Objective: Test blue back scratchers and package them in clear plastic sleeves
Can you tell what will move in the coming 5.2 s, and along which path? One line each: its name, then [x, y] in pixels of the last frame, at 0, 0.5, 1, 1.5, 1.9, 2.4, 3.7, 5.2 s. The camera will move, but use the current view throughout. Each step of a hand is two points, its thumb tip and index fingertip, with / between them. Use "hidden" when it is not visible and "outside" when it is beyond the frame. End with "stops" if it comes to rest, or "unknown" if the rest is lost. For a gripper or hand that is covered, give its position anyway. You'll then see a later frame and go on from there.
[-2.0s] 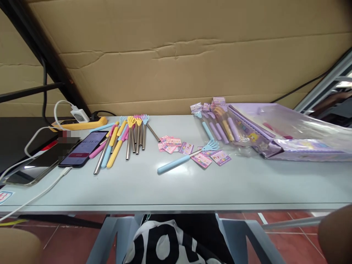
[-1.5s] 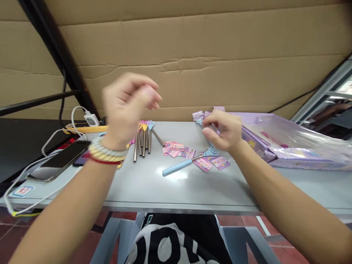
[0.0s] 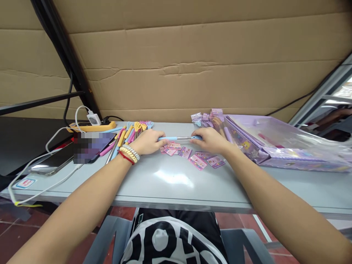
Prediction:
blue back scratcher: [177, 138] [173, 140] [176, 142] [175, 143] [176, 143] [175, 145] stops
left hand: [168, 141]/[162, 144] [168, 142]/[161, 145] [171, 146]/[165, 148] [172, 147]/[167, 149] [171, 147]/[168, 150] [173, 149]/[170, 149] stops

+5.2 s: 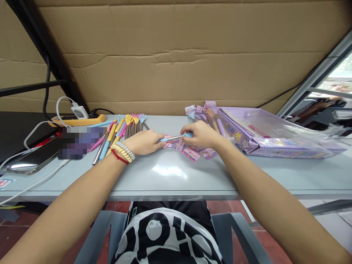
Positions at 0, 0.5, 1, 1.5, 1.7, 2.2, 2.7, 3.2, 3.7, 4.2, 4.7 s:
blue back scratcher: [167, 139] [168, 141] [168, 142] [168, 142] [168, 143] [160, 125] [155, 121] [178, 130] [199, 125] [193, 129] [193, 132]
clear plastic sleeve: hidden hidden hidden hidden hidden [210, 90] [162, 125] [163, 124] [159, 126] [160, 125] [169, 126]
left hand: [166, 143]/[164, 143] [168, 143]/[169, 139] [169, 144]/[165, 143] [168, 144]/[166, 143] [168, 145]/[166, 142] [159, 127]/[153, 132] [155, 123]/[150, 130] [178, 136]/[178, 136] [172, 142]/[171, 143] [172, 144]/[170, 144] [171, 132]/[172, 116]
right hand: [184, 138]/[181, 136] [195, 127]/[194, 127] [256, 116]/[258, 116] [250, 120]/[259, 121] [251, 122]/[260, 126] [215, 109]/[209, 108] [179, 145]/[178, 144] [179, 126]/[178, 133] [191, 131]/[195, 130] [187, 131]/[191, 133] [182, 137]/[186, 137]

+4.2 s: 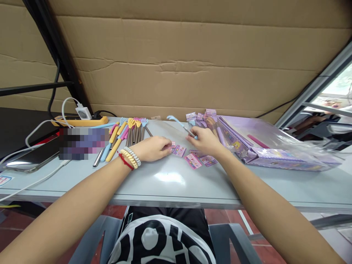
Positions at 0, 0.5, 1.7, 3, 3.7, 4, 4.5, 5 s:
blue back scratcher: [194, 136] [194, 138] [192, 131] [192, 129] [193, 134] [188, 137] [174, 142] [176, 135]
clear plastic sleeve: [162, 130] [171, 131] [159, 117] [166, 117] [166, 124] [165, 130] [168, 141] [164, 132]
left hand: [173, 149]/[171, 149] [173, 137]/[174, 121] [156, 117]/[154, 111] [166, 131]/[170, 117] [166, 134]/[163, 115] [158, 134]/[162, 120] [163, 138]/[164, 136] [155, 134]/[156, 131]
right hand: [188, 137]/[192, 140] [184, 143]/[187, 143] [189, 129]/[191, 139] [186, 130]/[187, 125] [188, 134]/[190, 119] [186, 139]/[187, 121] [182, 145]/[181, 125] [188, 139]/[191, 132]

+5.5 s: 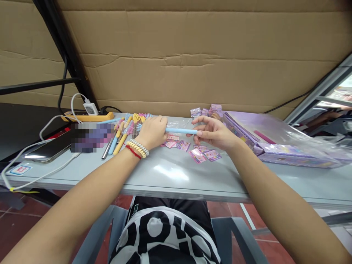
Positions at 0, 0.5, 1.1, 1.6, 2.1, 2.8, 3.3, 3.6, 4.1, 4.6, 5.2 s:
blue back scratcher: [167, 130] [162, 134] [161, 134] [162, 126] [177, 117] [171, 125] [170, 124] [167, 124] [169, 116] [172, 122] [173, 123]
clear plastic sleeve: [168, 129] [162, 133] [161, 132] [155, 119] [174, 114] [167, 116] [165, 116] [162, 118] [165, 111] [168, 115] [171, 116]
left hand: [162, 131]/[164, 128] [170, 136]/[171, 133] [169, 136]/[170, 132] [180, 137]/[180, 139] [173, 125]/[167, 120] [173, 124]/[171, 127] [172, 124]/[171, 124] [171, 122]/[167, 125] [174, 122]/[170, 121] [176, 124]/[174, 122] [178, 126]/[174, 123]
right hand: [196, 134]/[194, 124] [184, 143]/[188, 125] [191, 142]/[190, 141] [179, 153]/[179, 145] [183, 134]/[185, 139] [178, 151]/[176, 130] [179, 148]/[177, 124] [179, 143]/[175, 130] [182, 144]/[177, 124] [178, 155]/[174, 121] [177, 156]/[168, 134]

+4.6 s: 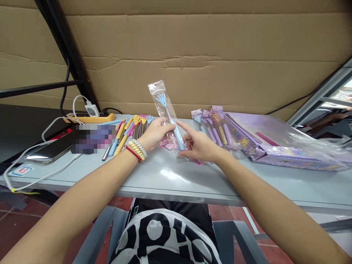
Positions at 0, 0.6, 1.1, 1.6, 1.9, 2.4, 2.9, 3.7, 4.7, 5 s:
blue back scratcher: [172, 123] [174, 125] [185, 128] [185, 126] [185, 123] [176, 128] [166, 120] [175, 122] [178, 119] [181, 117]
clear plastic sleeve: [169, 117] [171, 117] [185, 127] [184, 124] [183, 122] [174, 123] [163, 113] [172, 112] [177, 109] [180, 107]
left hand: [176, 125]/[174, 123] [179, 128]/[174, 124] [164, 116]/[165, 122] [160, 112]/[160, 123] [167, 115]/[165, 124] [182, 130]/[175, 134] [174, 125]/[170, 123] [182, 135]/[174, 127] [185, 136]/[180, 128] [186, 145]/[184, 128]
right hand: [178, 157]/[175, 123] [177, 157]/[169, 136] [180, 149]/[177, 137] [182, 146]/[180, 134] [184, 147]/[181, 134] [182, 157]/[174, 142] [181, 163]/[173, 138] [181, 146]/[181, 149] [179, 145]/[184, 144] [178, 146]/[185, 134]

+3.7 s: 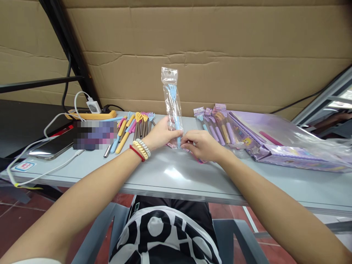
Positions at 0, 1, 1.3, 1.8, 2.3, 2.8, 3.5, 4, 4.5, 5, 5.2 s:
blue back scratcher: [177, 120] [181, 116] [184, 114] [182, 121] [186, 118] [177, 111] [180, 118] [182, 118] [183, 118] [183, 123] [184, 125]
clear plastic sleeve: [174, 109] [180, 106] [184, 104] [181, 117] [187, 113] [180, 100] [188, 106] [193, 107] [193, 107] [190, 114] [193, 119]
purple label card: hidden hidden hidden [187, 145] [187, 145] [187, 145] [187, 144] [189, 145] [190, 142] [211, 114] [223, 110]
left hand: [185, 133]/[176, 125] [188, 134]/[183, 126] [188, 143]/[187, 125] [187, 139]/[187, 129] [189, 142]/[189, 127] [171, 132]/[171, 128] [170, 132]/[169, 132] [169, 132]/[170, 131] [168, 132]/[171, 131] [171, 136]/[171, 137] [171, 137]/[170, 140]
right hand: [183, 144]/[183, 147] [181, 143]/[186, 142] [180, 144]/[188, 132] [181, 142]/[182, 129] [184, 139]/[179, 130] [193, 137]/[194, 136] [183, 148]/[195, 149] [187, 150]/[191, 141] [187, 149]/[189, 136] [217, 119]/[215, 121] [218, 116]/[221, 117]

